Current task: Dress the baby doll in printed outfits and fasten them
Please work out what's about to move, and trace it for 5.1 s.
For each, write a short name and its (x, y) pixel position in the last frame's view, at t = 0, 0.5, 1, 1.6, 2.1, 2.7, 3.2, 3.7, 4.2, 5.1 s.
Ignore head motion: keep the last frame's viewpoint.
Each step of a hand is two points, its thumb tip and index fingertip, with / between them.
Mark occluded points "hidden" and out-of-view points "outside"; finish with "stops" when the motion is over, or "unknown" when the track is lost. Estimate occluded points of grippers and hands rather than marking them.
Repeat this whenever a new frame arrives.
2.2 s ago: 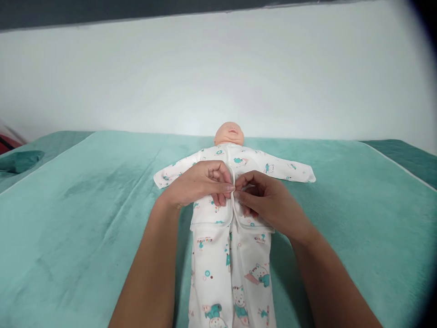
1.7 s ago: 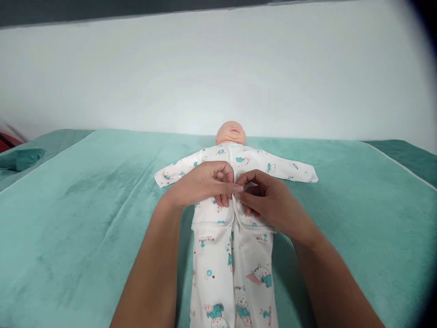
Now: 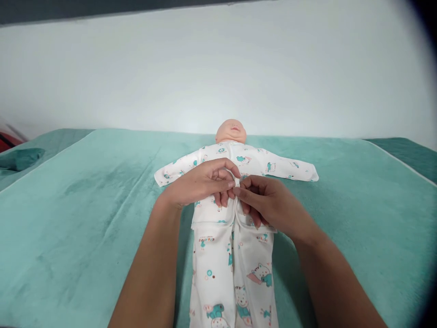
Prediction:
right hand: (235, 192)/(246, 204) (239, 189)/(248, 205) (239, 185)/(247, 205) (235, 190)/(248, 205) (236, 190)/(247, 206) (236, 189)/(248, 207) (239, 184)/(243, 199) (242, 187)/(240, 193) (240, 194)/(241, 190) (238, 188)/(241, 190)

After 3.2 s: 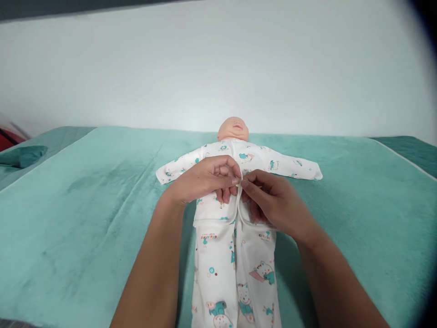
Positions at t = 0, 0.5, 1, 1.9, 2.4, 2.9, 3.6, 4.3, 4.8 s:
right hand: (242, 182)/(246, 197) (245, 184)/(243, 191) (242, 192)/(243, 188) (241, 185)/(244, 188) (236, 189)/(242, 193) (237, 187)/(247, 191) (237, 187)/(245, 189) (238, 184)/(247, 191) (244, 177)/(248, 189)

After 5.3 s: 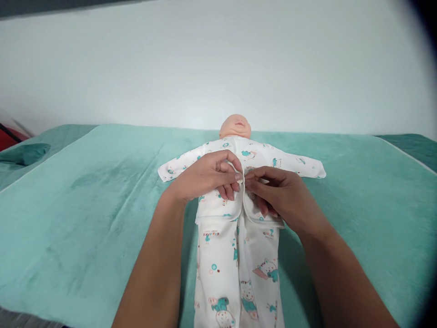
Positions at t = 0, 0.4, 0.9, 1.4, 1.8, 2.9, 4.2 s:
white baby jacket with teal print: (240, 173) (241, 173) (239, 174) (244, 172) (241, 173) (241, 186) (260, 237)
left hand: (246, 176)/(241, 174) (250, 181)/(241, 180) (244, 179)/(240, 175) (250, 171)/(239, 167) (246, 178)/(242, 176) (183, 182)/(175, 162) (178, 200)/(180, 191)
right hand: (246, 180)/(246, 186) (241, 187)/(248, 188) (241, 186)/(248, 183) (243, 181)/(249, 178) (248, 174)/(250, 178) (310, 179)/(322, 168) outside

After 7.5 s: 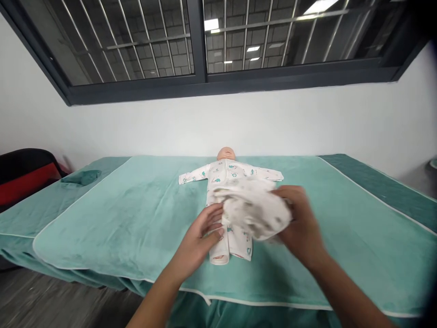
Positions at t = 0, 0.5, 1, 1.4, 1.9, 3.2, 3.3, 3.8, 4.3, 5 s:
cream printed baby garment: (254, 210) (303, 204) (280, 189) stops
left hand: (222, 227)/(223, 207) (206, 188)/(212, 184) (221, 160)/(226, 158) (221, 161)/(228, 158) (221, 162)/(230, 157) (221, 163)/(226, 160) (220, 163)/(227, 161) (221, 163)/(226, 162) (226, 165)/(228, 168) (226, 168)/(231, 169)
right hand: (267, 210)/(271, 198) (315, 219)/(307, 198) (230, 160)/(227, 158) (229, 159)/(228, 160) (231, 157)/(230, 158) (227, 161)/(228, 160) (226, 160)/(227, 160) (229, 162)/(229, 160) (228, 163)/(231, 166) (229, 169)/(233, 170)

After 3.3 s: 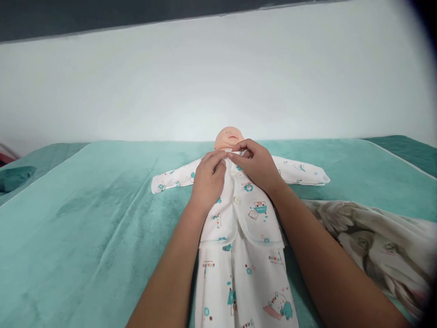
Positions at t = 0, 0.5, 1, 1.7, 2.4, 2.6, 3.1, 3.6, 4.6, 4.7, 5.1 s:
white baby jacket with teal print: (237, 194) (237, 194) (242, 199) (241, 197) (243, 198) (243, 199) (246, 202) (243, 202) (276, 210) (290, 218) (284, 203)
left hand: (222, 161)/(233, 156) (223, 160)/(233, 158) (233, 168)/(238, 172) (234, 173)/(244, 175) (235, 174)/(240, 175) (238, 175)/(240, 176) (242, 185)/(242, 189) (241, 203)/(243, 205) (236, 179)/(226, 182) (228, 175)/(223, 174) (193, 180)/(195, 175)
right hand: (232, 155)/(234, 153) (237, 157)/(237, 154) (239, 164)/(243, 168) (239, 176)/(247, 176) (244, 174)/(244, 173) (244, 174)/(244, 173) (241, 185)/(251, 191) (242, 205)/(252, 205) (256, 169)/(271, 187) (261, 170)/(277, 186) (280, 189)/(295, 201)

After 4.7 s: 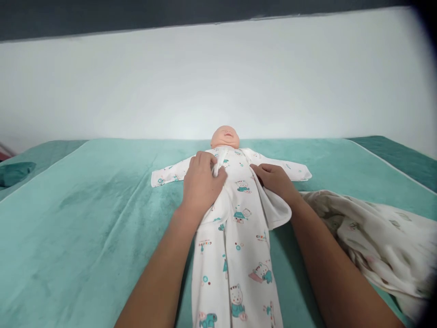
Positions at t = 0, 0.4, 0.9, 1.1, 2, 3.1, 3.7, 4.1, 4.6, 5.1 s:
white baby jacket with teal print: (270, 200) (268, 190) (190, 189) (186, 195) (190, 194) (202, 195) (198, 197) (197, 198) (185, 192) (278, 192)
baby doll in printed romper: (231, 216) (231, 216) (231, 216) (231, 216) (231, 216) (244, 219) (239, 219) (242, 217) (243, 213) (236, 215)
cream printed baby garment: (372, 239) (372, 239) (394, 217) (431, 224) stops
left hand: (221, 168)/(217, 168) (189, 174)/(192, 170) (180, 166)/(187, 155) (202, 160)/(209, 155) (183, 165)/(189, 160) (178, 176)/(185, 172) (179, 172)/(182, 168) (178, 175)/(181, 169) (240, 164)/(246, 158) (264, 167)/(262, 166)
right hand: (251, 165)/(265, 179) (268, 182)/(281, 193) (298, 188)/(311, 197) (241, 174)/(237, 159) (232, 153)/(226, 145) (214, 155)/(210, 151) (202, 159)/(198, 153) (252, 153)/(242, 149) (269, 165)/(263, 156) (276, 159)/(270, 155)

